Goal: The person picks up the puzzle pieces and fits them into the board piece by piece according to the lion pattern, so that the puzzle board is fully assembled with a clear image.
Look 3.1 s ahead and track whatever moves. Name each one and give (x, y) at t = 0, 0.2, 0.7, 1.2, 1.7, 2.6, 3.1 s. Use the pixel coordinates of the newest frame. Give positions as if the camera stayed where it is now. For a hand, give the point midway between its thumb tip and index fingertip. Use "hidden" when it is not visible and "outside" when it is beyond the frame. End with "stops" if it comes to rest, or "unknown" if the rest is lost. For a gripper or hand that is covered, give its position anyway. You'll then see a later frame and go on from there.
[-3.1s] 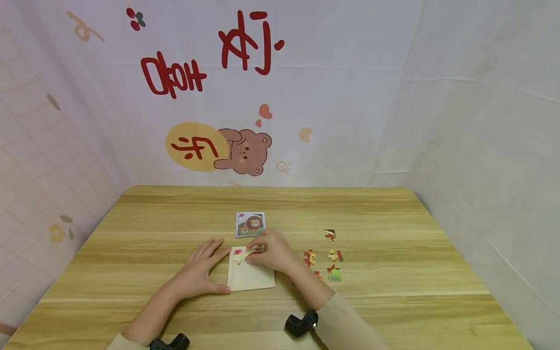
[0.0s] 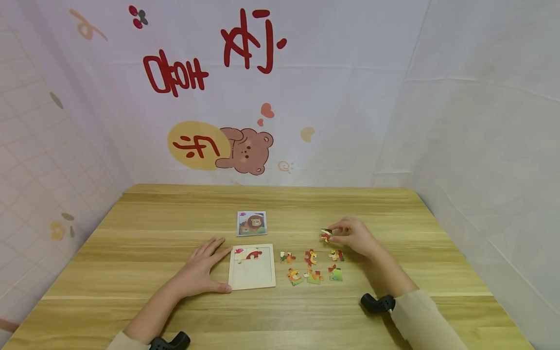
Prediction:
puzzle piece with dark corner and mane: (326, 235) (319, 237) (299, 241) (281, 249) (268, 254) (264, 254) hidden
right hand: (328, 236) (322, 238) (301, 244) (283, 251) (268, 256) (263, 256) unknown

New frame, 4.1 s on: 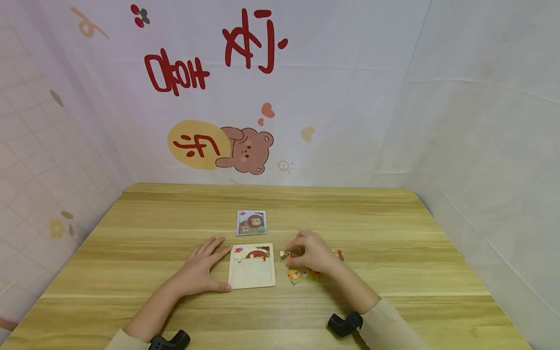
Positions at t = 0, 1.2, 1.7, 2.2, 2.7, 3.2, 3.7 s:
green, white and orange puzzle piece: (287, 256) (276, 258) (255, 264) (243, 267) stops
right hand: (284, 260) (276, 261) (255, 268) (241, 269) stops

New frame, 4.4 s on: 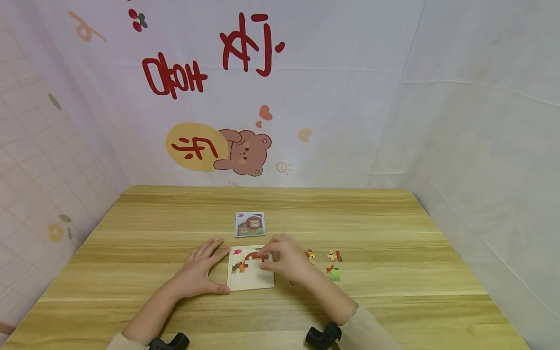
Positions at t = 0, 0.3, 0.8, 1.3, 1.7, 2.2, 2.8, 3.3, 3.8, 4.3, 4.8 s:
puzzle piece with lion face and red mane: (312, 256) (312, 256) (312, 256) (309, 258) (309, 257) (307, 257) (286, 260) (266, 264) (254, 265) stops

